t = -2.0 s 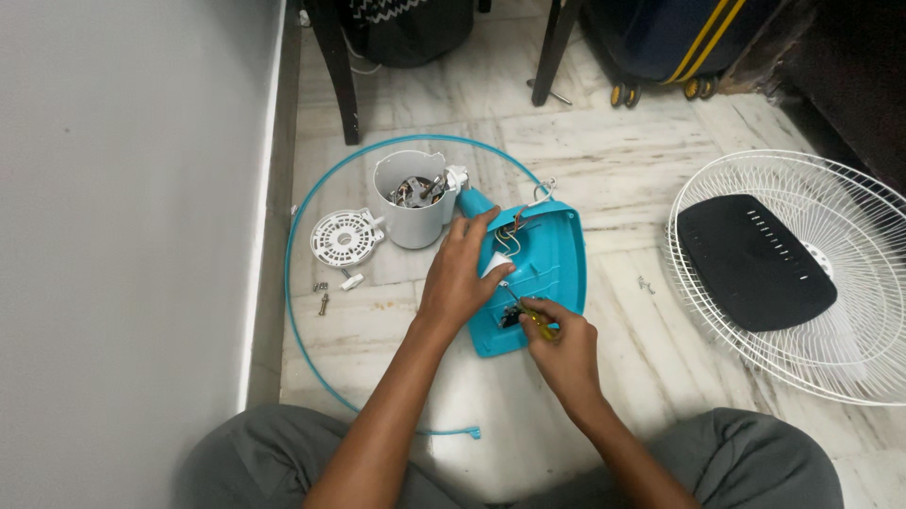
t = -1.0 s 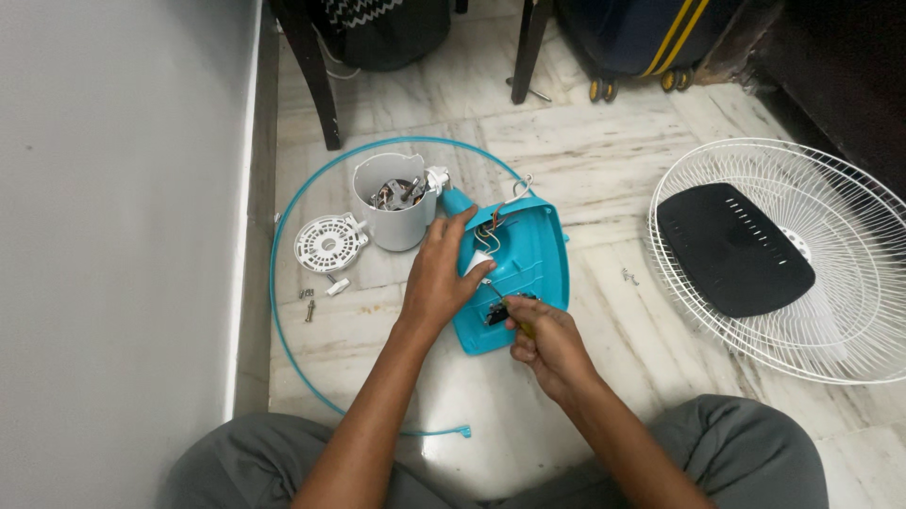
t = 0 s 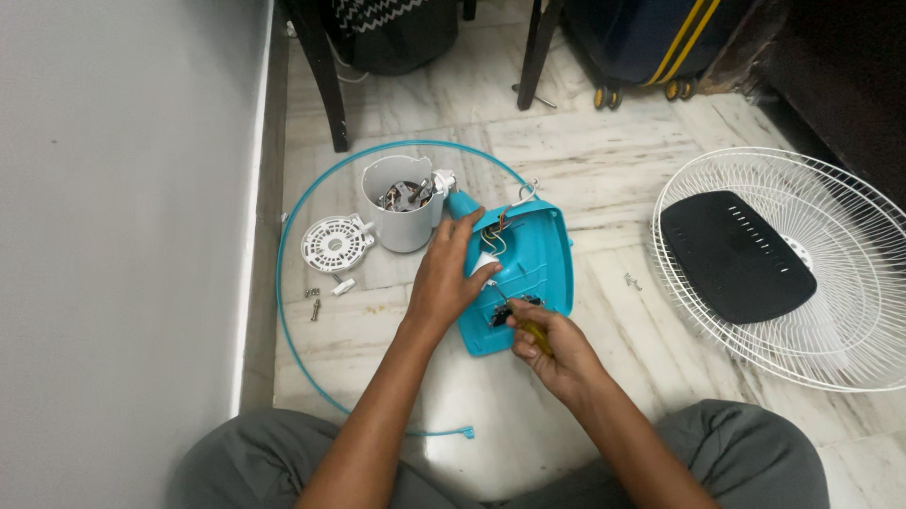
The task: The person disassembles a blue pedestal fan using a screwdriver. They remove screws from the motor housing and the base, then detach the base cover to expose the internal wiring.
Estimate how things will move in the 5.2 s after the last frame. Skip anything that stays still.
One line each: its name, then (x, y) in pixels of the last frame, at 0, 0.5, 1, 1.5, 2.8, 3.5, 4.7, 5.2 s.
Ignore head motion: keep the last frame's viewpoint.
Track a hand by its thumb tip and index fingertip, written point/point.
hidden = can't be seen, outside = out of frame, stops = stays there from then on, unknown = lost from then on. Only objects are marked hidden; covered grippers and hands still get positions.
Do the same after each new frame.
blue fan base: (518, 276) (537, 282) (533, 278) (531, 277) (532, 273) stops
yellow-handled screwdriver: (527, 324) (528, 292) (539, 313) (537, 313) (529, 318) (518, 302) (519, 295) (528, 309)
left hand: (499, 271)/(481, 208) (520, 280)/(505, 216) (512, 273)/(496, 212) (511, 273)/(492, 213) (509, 272)/(489, 210) (509, 273)/(489, 209) (505, 269)/(483, 262) (504, 271)/(482, 266)
right hand: (522, 309)/(512, 303) (522, 285)/(520, 267) (535, 319)/(533, 297) (529, 319)/(528, 299) (532, 309)/(524, 304) (527, 320)/(518, 304) (531, 321)/(519, 303) (532, 300)/(516, 301)

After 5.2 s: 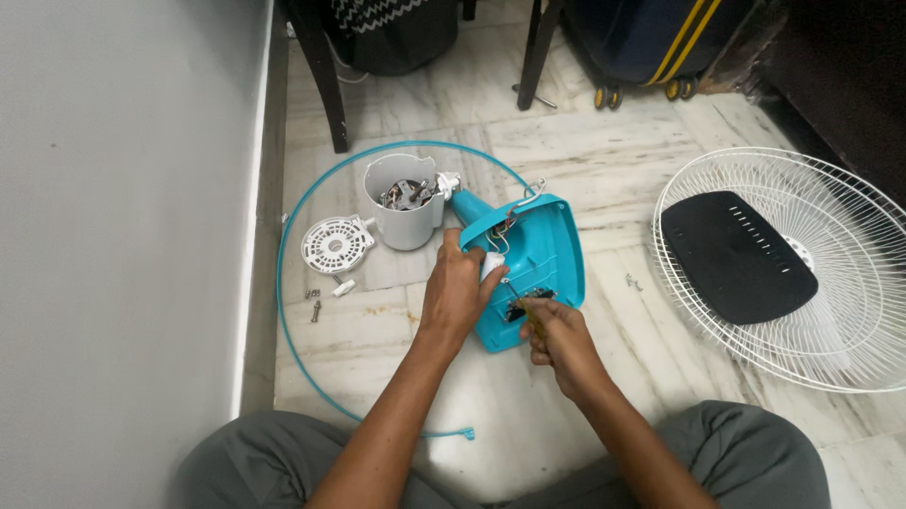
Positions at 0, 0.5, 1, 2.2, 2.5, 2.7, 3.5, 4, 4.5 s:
yellow-handled screwdriver: (528, 311) (520, 295) (544, 286) (529, 295) (538, 299) (569, 300) (667, 313) (668, 315) (562, 303)
small metal screw: hidden hidden (506, 281) (506, 278) hidden hidden hidden hidden (640, 306)
left hand: (504, 273)/(482, 268) (506, 272)/(482, 268) (508, 271)/(483, 267) (507, 270)/(484, 268) (507, 272)/(486, 265) (511, 275)/(491, 260) (502, 290)/(486, 268) (503, 287)/(487, 262) (502, 290)/(442, 274)
right hand: (532, 302)/(516, 303) (536, 317)/(523, 297) (510, 289)/(524, 291) (508, 291)/(512, 280) (514, 294)/(515, 284) (540, 296)/(545, 285) (636, 314)/(642, 312) (633, 319)/(646, 318) (558, 316)/(565, 315)

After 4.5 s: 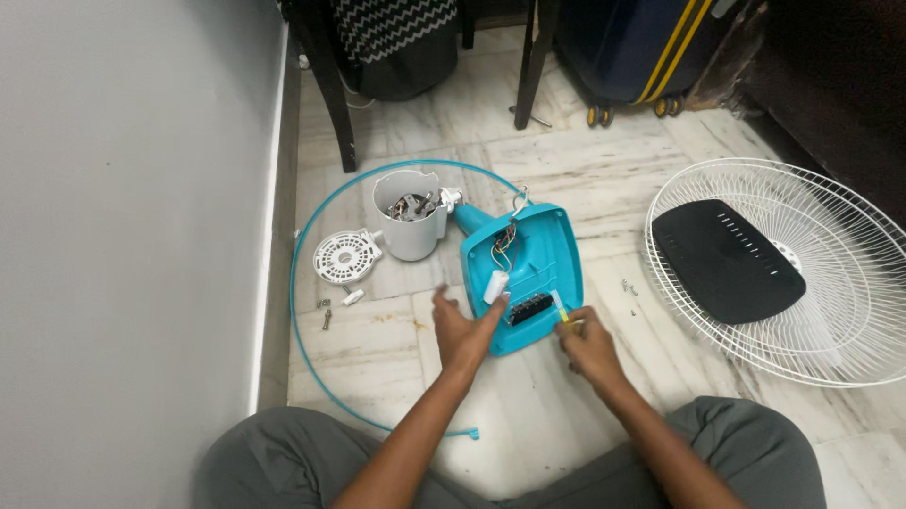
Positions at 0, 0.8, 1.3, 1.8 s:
yellow-handled screwdriver: (562, 312) (527, 346) (533, 356) (530, 344)
left hand: (503, 299)/(448, 285) (510, 316)/(500, 319) stops
right hand: (558, 325)/(566, 324) (531, 349)/(530, 356) (531, 344)/(520, 354) (528, 347)/(524, 345)

